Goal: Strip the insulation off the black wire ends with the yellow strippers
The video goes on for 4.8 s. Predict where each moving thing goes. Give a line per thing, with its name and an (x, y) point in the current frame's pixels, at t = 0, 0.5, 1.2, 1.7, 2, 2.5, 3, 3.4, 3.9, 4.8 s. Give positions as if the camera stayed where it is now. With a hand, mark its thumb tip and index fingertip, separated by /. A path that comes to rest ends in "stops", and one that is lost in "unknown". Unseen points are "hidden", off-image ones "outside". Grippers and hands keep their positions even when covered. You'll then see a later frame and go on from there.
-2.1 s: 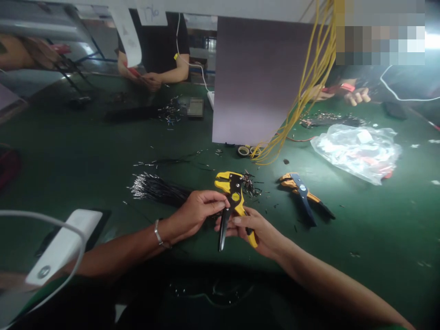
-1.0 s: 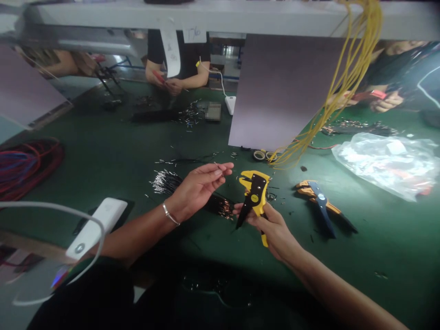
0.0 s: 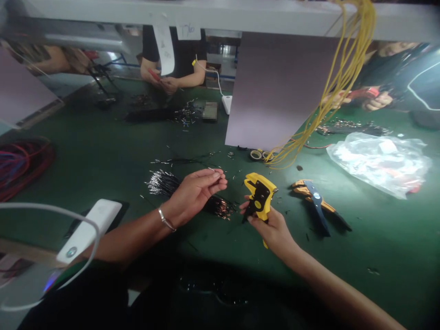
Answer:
thin black wire: (221, 174) (228, 184) (230, 186) (232, 186) (230, 186) (230, 185) (227, 183) (229, 184) (225, 177) (235, 195)
left hand: (222, 176)/(224, 174) (229, 184)/(232, 183) (231, 188)/(233, 186) (232, 187)/(234, 186) (231, 186)/(234, 186) (230, 185)/(233, 185) (228, 182)/(229, 182) (230, 184)/(233, 184) (225, 179)/(228, 178) (238, 196)/(238, 196)
right hand: (248, 216)/(244, 207) (249, 217)/(242, 210) (244, 215)/(244, 214) (244, 214)/(246, 217) (246, 213)/(249, 221) (247, 214)/(250, 222) (247, 211)/(246, 209) stops

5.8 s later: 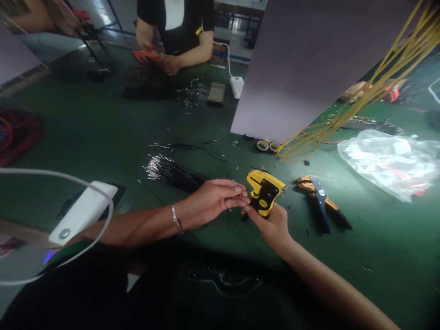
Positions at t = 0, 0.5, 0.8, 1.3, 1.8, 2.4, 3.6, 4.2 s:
yellow and black wire strippers: (263, 202) (264, 202) (263, 203) (262, 200) (270, 194) (275, 205) (285, 199) (282, 195)
thin black wire: (243, 190) (243, 190) (243, 191) (242, 189) (239, 181) (226, 165) (241, 192) (238, 191)
left hand: (244, 190)/(246, 190) (243, 191)/(246, 191) (243, 191)/(245, 191) (243, 190)/(244, 189) (238, 182)/(240, 180) (228, 168)/(229, 163) (241, 191)/(239, 190) (241, 191)/(236, 192)
right hand: (247, 206)/(246, 209) (247, 206)/(247, 210) (247, 206)/(248, 213) (247, 205)/(249, 214) (250, 199)/(252, 204) (259, 210)/(254, 204) (256, 195)/(260, 191) (255, 191)/(260, 187)

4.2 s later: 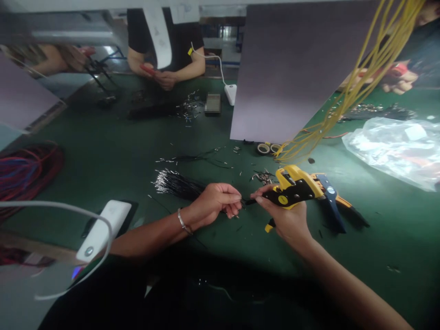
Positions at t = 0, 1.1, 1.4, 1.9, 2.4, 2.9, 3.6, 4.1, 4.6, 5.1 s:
yellow and black wire strippers: (285, 199) (274, 229) (283, 243) (305, 281) (334, 328) outside (280, 261) (279, 247) (280, 236) (265, 233)
thin black wire: (241, 198) (174, 163) (147, 159) (105, 170) (150, 185) (189, 192) (210, 205) (212, 193) (211, 191) (226, 199)
left hand: (244, 198)/(240, 199) (173, 162)/(172, 166) (146, 160)/(144, 163) (104, 169)/(100, 181) (149, 186)/(141, 193) (187, 196)/(183, 197) (209, 205)/(209, 208) (211, 196)/(210, 198) (210, 192)/(208, 194) (225, 199)/(223, 201)
right hand: (258, 197)/(262, 193) (245, 220)/(250, 217) unknown

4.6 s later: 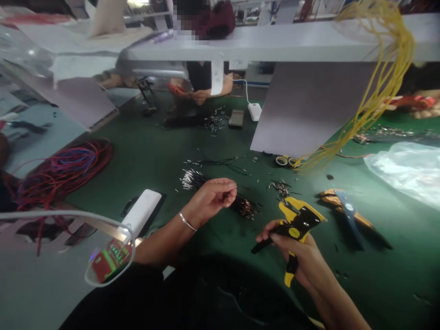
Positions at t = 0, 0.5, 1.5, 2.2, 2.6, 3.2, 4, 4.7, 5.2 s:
yellow and black wire strippers: (296, 231) (281, 228) (280, 232) (276, 230) stops
thin black wire: (236, 186) (248, 195) (251, 202) (249, 202) (253, 205) (251, 206) stops
left hand: (236, 187)/(234, 189) (247, 195)/(245, 197) (250, 203)/(248, 204) (249, 204)/(248, 204) (252, 207)/(249, 209) (251, 206)/(249, 210) (251, 207)/(246, 208) stops
right hand: (272, 234)/(269, 229) (263, 236)/(260, 230) (261, 240)/(257, 234) (260, 240)/(256, 234) stops

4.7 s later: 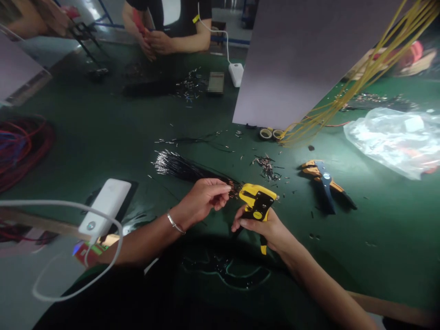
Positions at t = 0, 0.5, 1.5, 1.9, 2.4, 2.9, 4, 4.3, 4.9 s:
thin black wire: (231, 189) (232, 188) (235, 191) (234, 190) (235, 193) (235, 194) (234, 196) (236, 196) (232, 192)
left hand: (234, 188)/(229, 194) (233, 187)/(228, 191) (236, 191)/(237, 193) (233, 191)/(234, 190) (235, 192)/(235, 194) (235, 194)/(235, 195) (233, 197)/(235, 199) (233, 196)/(234, 197) (232, 193)/(236, 188)
right hand: (240, 223)/(239, 217) (241, 224)/(239, 220) (242, 225)/(240, 222) (242, 225)/(240, 221) (243, 226)/(240, 222) (242, 226)/(240, 222) (238, 226)/(243, 225) (237, 223)/(244, 226) (242, 217)/(248, 223)

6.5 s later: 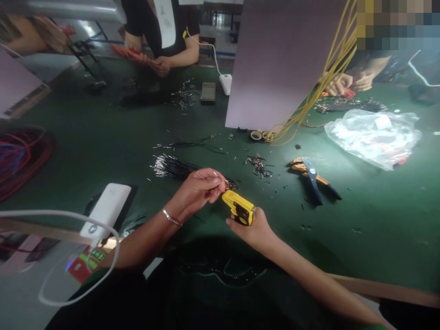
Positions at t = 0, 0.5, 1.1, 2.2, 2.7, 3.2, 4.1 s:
yellow and black wire strippers: (241, 214) (244, 212) (245, 209) (253, 206) (253, 202) (257, 199) (269, 201)
thin black wire: (221, 181) (220, 180) (220, 180) (221, 177) (216, 174) (220, 181) (234, 194)
left hand: (223, 181)/(223, 181) (222, 182)/(222, 182) (224, 180)/(223, 180) (220, 177)/(219, 176) (217, 175)/(216, 173) (223, 180)/(223, 182) (236, 193)/(238, 194)
right hand: (226, 221)/(232, 220) (227, 216)/(232, 217) (228, 215)/(234, 218) (230, 211)/(236, 212) (233, 212)/(236, 208) (238, 209)/(238, 204) (244, 204)/(246, 203)

